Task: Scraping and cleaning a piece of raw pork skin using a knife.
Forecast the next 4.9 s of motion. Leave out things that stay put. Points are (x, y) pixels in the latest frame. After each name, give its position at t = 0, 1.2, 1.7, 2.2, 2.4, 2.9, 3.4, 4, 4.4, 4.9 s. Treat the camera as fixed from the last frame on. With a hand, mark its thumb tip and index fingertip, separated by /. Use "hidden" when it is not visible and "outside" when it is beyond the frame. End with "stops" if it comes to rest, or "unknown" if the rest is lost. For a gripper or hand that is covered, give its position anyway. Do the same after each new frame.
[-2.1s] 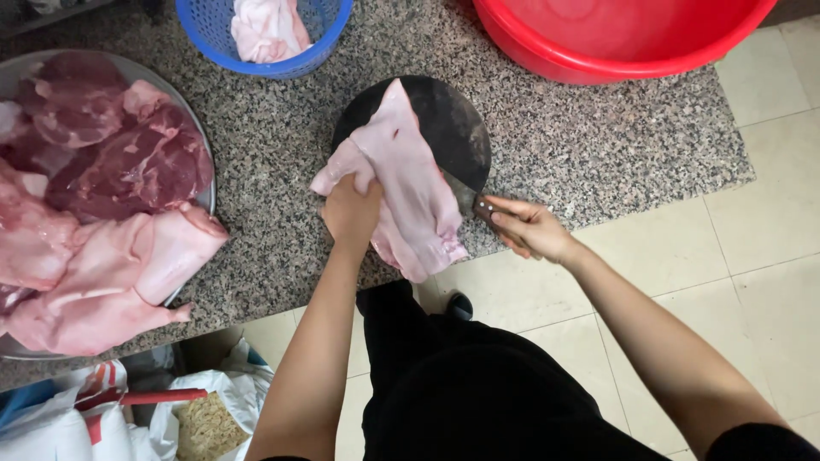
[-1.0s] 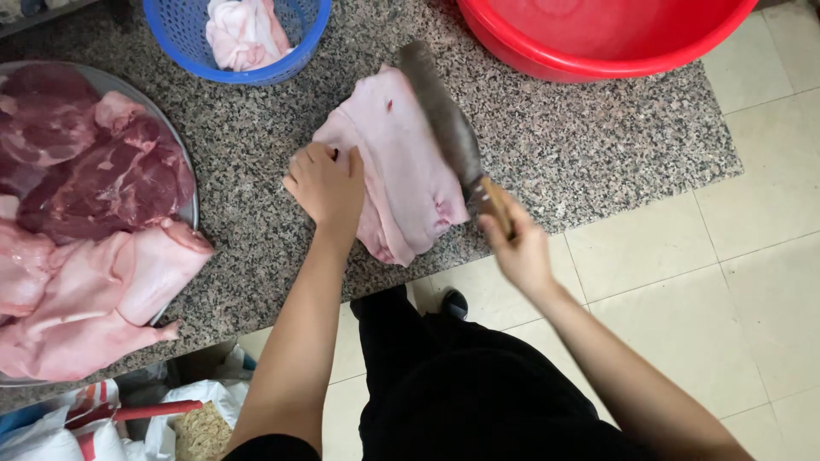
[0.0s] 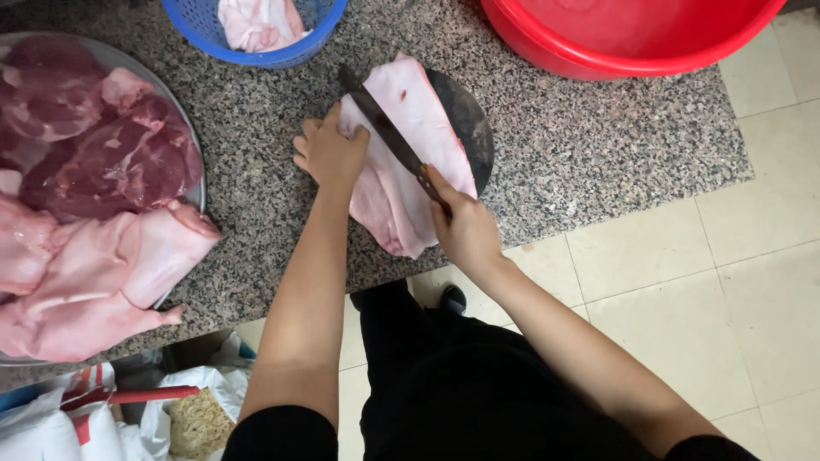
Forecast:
cleaver knife with wooden handle: (397, 143) (423, 180) (464, 178) (408, 161) (397, 163) (434, 222) (400, 170) (450, 254) (444, 219) (401, 177)
large slab of pork skin: (407, 154) (419, 152) (405, 152) (411, 144) (406, 144) (410, 142) (400, 133) (398, 129) (399, 128) (406, 125)
left hand: (364, 133)/(340, 106) (385, 166)/(374, 157) (390, 189)/(389, 177) (383, 195)/(384, 178) (378, 197)/(380, 182) (369, 203)/(371, 191) (378, 205)/(386, 192) (374, 218)/(379, 199) (378, 218)/(388, 199) (382, 205)/(382, 192)
right hand: (435, 205)/(431, 164) (457, 253)/(460, 214) (484, 270)/(493, 242) (435, 229)/(445, 191) (420, 225)/(428, 187) (461, 287)/(471, 250) (424, 236)/(433, 203) (483, 314)/(486, 280) (463, 286)/(475, 253) (429, 242)/(434, 207)

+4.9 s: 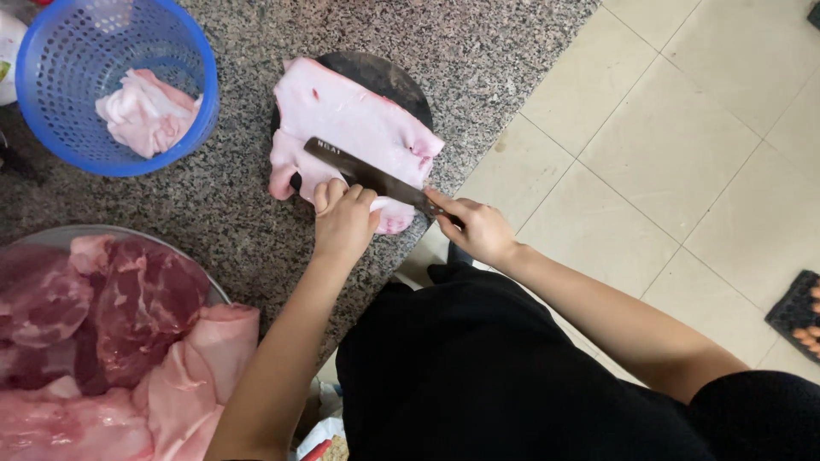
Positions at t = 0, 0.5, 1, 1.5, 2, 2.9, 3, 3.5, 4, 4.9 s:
cleaver knife with wooden handle: (382, 181) (416, 198) (411, 201) (422, 208) (359, 174) (319, 162) (331, 166) (385, 170) (415, 163) (488, 159)
large slab of pork skin: (357, 132) (361, 127) (356, 127) (351, 124) (349, 133) (348, 128) (348, 128) (348, 128) (348, 128) (366, 112)
trimmed strip of pork skin: hidden hidden hidden (314, 195) (306, 211) (282, 212) (277, 213) (211, 205) outside (124, 69)
left hand: (379, 214)/(372, 203) (378, 213)/(368, 205) (350, 209)/(337, 199) (335, 209)/(322, 194) (332, 226)/(325, 209) (299, 241)/(289, 226) (287, 240)/(274, 225) (201, 192)/(188, 173) outside (402, 138)/(397, 151)
right hand: (440, 221)/(427, 189) (486, 235)/(470, 209) (489, 242)/(472, 214) (480, 251)/(467, 219) (414, 221)/(404, 185) (371, 198)/(358, 162) (382, 205)/(370, 170) (438, 225)/(434, 187) (456, 226)/(461, 189) (504, 216)/(517, 182)

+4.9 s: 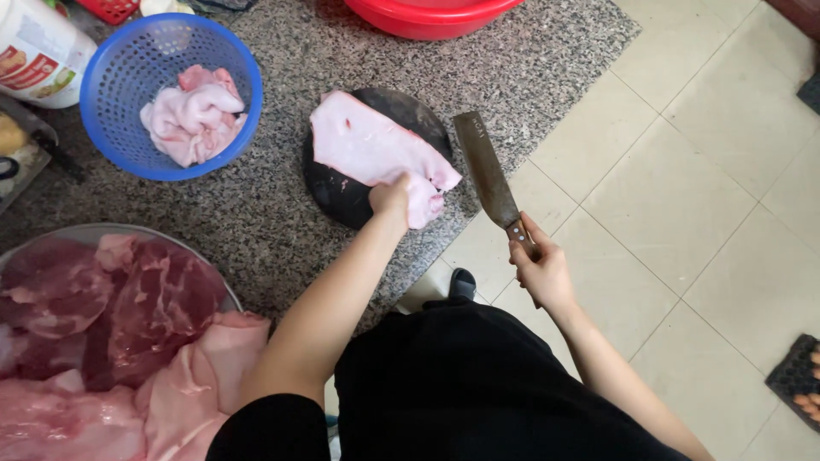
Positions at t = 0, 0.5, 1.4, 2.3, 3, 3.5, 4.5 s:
cleaver knife with wooden handle: (495, 192) (492, 191) (493, 186) (490, 192) (488, 198) (479, 258) (424, 151)
large slab of pork skin: (381, 150) (373, 151) (374, 148) (355, 164) (365, 119) (370, 149) (349, 69)
left hand: (411, 174)/(406, 185) (412, 186)/(423, 188) (353, 132)/(352, 99) (350, 167)/(339, 165) (356, 146)/(360, 145) (364, 179)/(369, 179) (315, 53)/(325, 45)
right hand: (512, 245)/(522, 213) (514, 243)/(520, 212) (511, 244)/(521, 213) (504, 249)/(516, 220) (504, 251)/(513, 220) (520, 290)/(506, 269) (444, 172)/(429, 144)

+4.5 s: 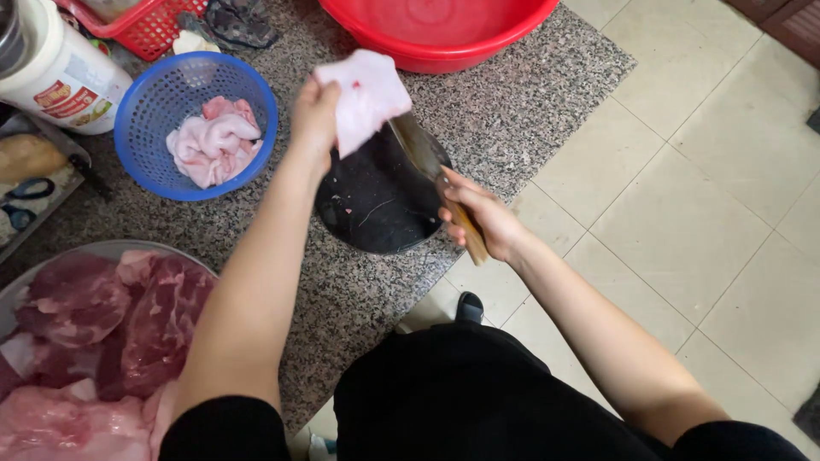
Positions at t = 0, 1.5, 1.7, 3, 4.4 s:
cleaver knife with wooden handle: (433, 173) (515, 252) (500, 272) (452, 224) (530, 188)
large slab of pork skin: (363, 97) (392, 185) (385, 179) (379, 154) (383, 155)
left hand: (335, 82)/(345, 75) (416, 255)/(420, 261) (409, 238)/(412, 246) (382, 217)/(384, 214) (400, 219)/(391, 197)
right hand: (451, 193)/(439, 166) (541, 294)/(537, 271) (542, 311)/(530, 288) (488, 263)/(478, 239) (539, 216)/(535, 207)

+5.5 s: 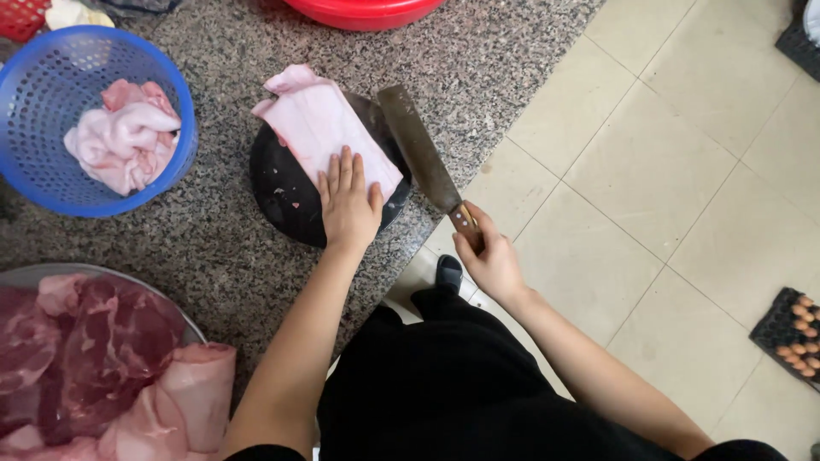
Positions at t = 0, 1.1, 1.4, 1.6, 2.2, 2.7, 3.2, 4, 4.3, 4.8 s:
cleaver knife with wooden handle: (429, 169) (421, 186) (430, 201) (425, 198) (380, 146) (407, 186) (400, 184) (388, 174) (389, 185) (420, 236)
right hand: (458, 234)/(464, 204) (466, 248)/(467, 217) (467, 250)/(466, 220) (464, 248)/(463, 217) (414, 194)/(414, 161) (442, 235)/(442, 205) (433, 233)/(432, 201) (421, 225)/(421, 196) (424, 233)/(423, 202) (450, 278)/(446, 247)

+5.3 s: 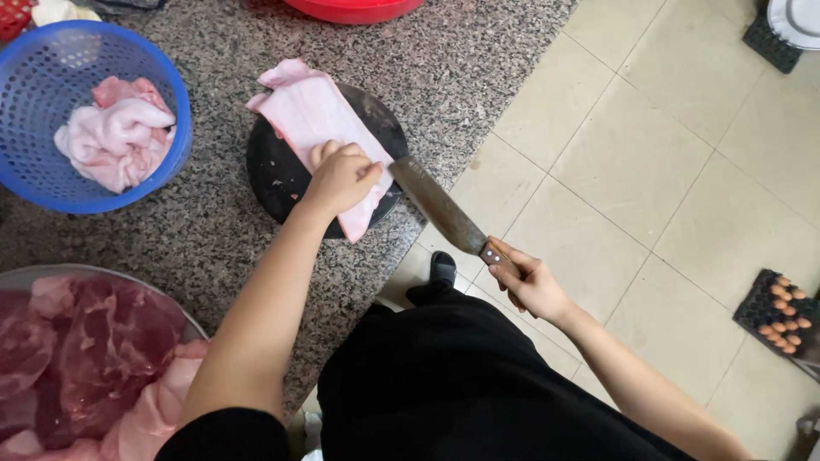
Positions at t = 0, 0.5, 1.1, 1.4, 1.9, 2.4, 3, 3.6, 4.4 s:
cleaver knife with wooden handle: (454, 223) (396, 160) (382, 157) (369, 142) (369, 149) (396, 185) (411, 213) (419, 228) (383, 193)
large slab of pork skin: (324, 134) (321, 134) (321, 130) (317, 132) (320, 138) (325, 139) (328, 135) (316, 123) (305, 134)
left hand: (376, 174)/(373, 175) (364, 169)/(332, 135) (359, 171)/(329, 135) (360, 172)/(328, 136) (361, 173)/(329, 138) (362, 175)/(330, 140) (356, 175)/(331, 134) (355, 178)/(350, 176) (349, 197)/(343, 168)
right hand: (491, 269)/(487, 240) (433, 217)/(435, 185) (421, 216)/(419, 186) (407, 197)/(404, 166) (411, 204)/(407, 175) (434, 233)/(428, 203) (445, 257)/(440, 229) (457, 267)/(447, 241) (411, 246)/(414, 215)

